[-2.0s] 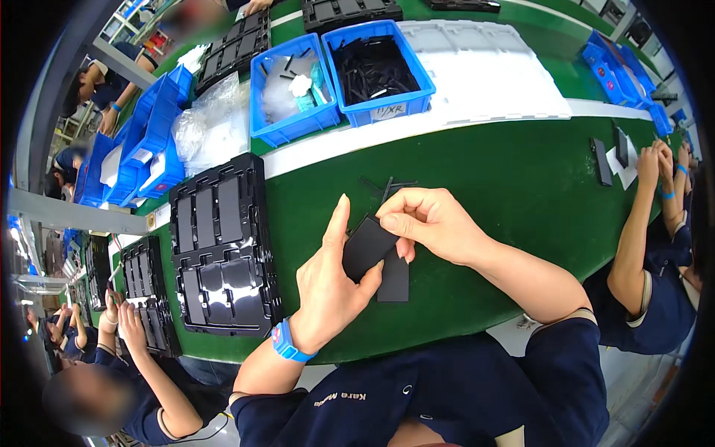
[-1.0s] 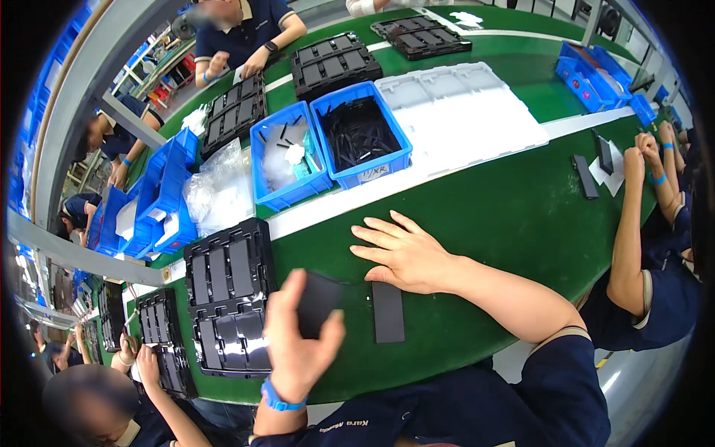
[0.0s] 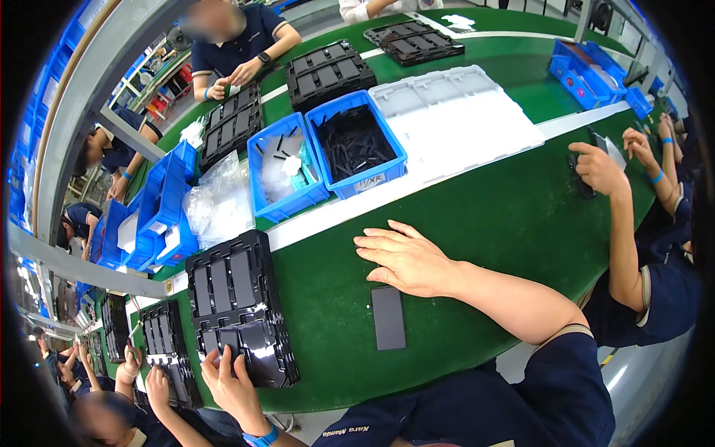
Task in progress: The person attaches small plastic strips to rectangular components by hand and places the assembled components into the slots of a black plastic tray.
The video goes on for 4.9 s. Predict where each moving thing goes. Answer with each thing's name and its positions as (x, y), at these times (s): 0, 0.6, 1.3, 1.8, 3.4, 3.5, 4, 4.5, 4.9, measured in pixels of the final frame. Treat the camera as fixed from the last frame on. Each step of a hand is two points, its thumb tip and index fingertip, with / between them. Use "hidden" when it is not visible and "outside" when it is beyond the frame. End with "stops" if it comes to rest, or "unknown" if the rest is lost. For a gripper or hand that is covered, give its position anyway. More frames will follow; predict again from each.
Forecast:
black rectangular component: (388, 318) (388, 318) (388, 318) (385, 311) (378, 305) (380, 305) (382, 304) (368, 297) (363, 298)
small black plastic strip: hidden hidden hidden (378, 249) (385, 244) (385, 238) (383, 246) (374, 265) (374, 268)
left hand: (238, 360)/(226, 350) (240, 356)/(228, 343) (281, 350)/(262, 317) (404, 325)/(382, 278) (405, 323)/(386, 278) (402, 323)/(382, 275) (397, 324)/(384, 273) (379, 313)/(360, 265) (374, 311)/(359, 265)

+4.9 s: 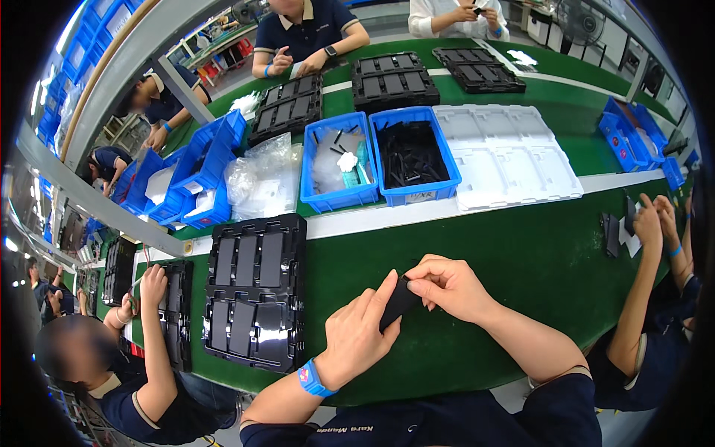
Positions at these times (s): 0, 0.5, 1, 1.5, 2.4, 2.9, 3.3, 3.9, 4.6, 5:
right hand: (411, 284)/(403, 280) (409, 287)/(407, 286) (408, 288)/(406, 287) (408, 291)/(407, 289) (406, 288)/(400, 287) (402, 291)/(397, 288) (407, 290)/(401, 285) (404, 294)/(401, 290) (402, 293)/(402, 295) (405, 289)/(401, 289)

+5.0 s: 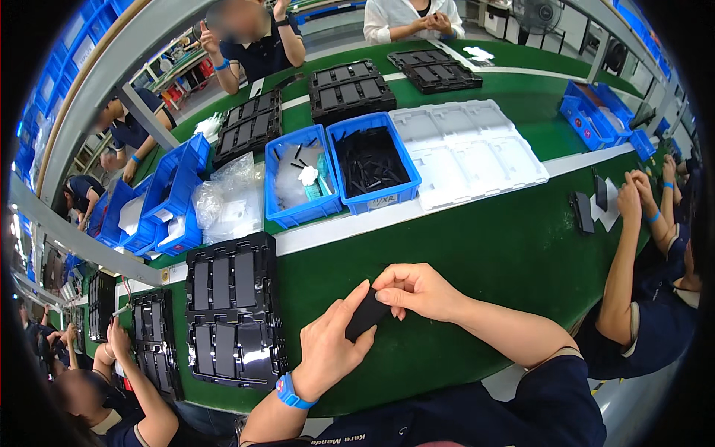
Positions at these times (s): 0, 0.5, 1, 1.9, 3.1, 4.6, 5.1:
black rectangular component: (368, 313) (374, 317) (358, 323) (382, 318) (359, 315) (373, 320) (376, 323)
left hand: (368, 329)/(363, 283) (371, 332)/(371, 284) (363, 342)/(368, 294) (379, 336)/(373, 286) (373, 328)/(313, 276) (372, 327)/(370, 285) (376, 333)/(375, 291)
right hand: (378, 294)/(374, 294) (410, 256)/(408, 216) (658, 87)/(639, 57) (395, 297)/(391, 303) unknown

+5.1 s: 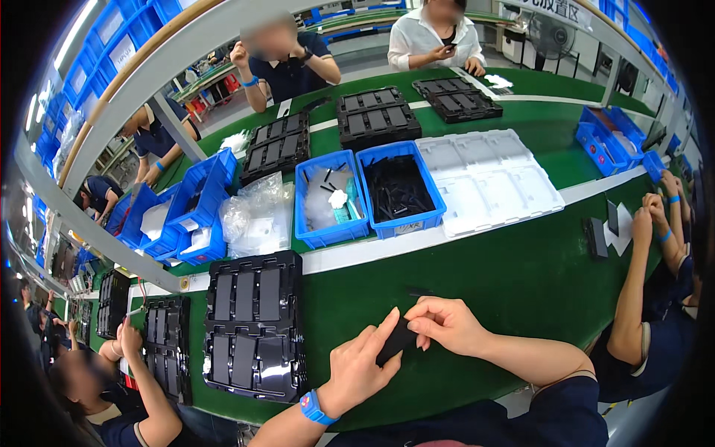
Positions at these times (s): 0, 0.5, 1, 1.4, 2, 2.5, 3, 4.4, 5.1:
black rectangular component: (397, 340) (396, 342) (397, 336) (384, 326) (391, 332) (390, 332) (363, 330) (268, 357) (270, 363)
left hand: (396, 349)/(398, 308) (394, 354)/(402, 311) (396, 350)/(394, 302) (395, 345)/(379, 291) (388, 345)/(375, 292) (394, 347)/(374, 290) (367, 349)/(348, 303) (275, 366)/(265, 351) (409, 330)/(399, 292)
right hand: (411, 323)/(403, 322) (408, 328)/(404, 328) (404, 315)/(402, 319) (409, 326)/(393, 303) (403, 312)/(402, 322) (405, 316)/(405, 323) (410, 322)/(402, 289) (412, 299)/(412, 282) (419, 287)/(418, 283)

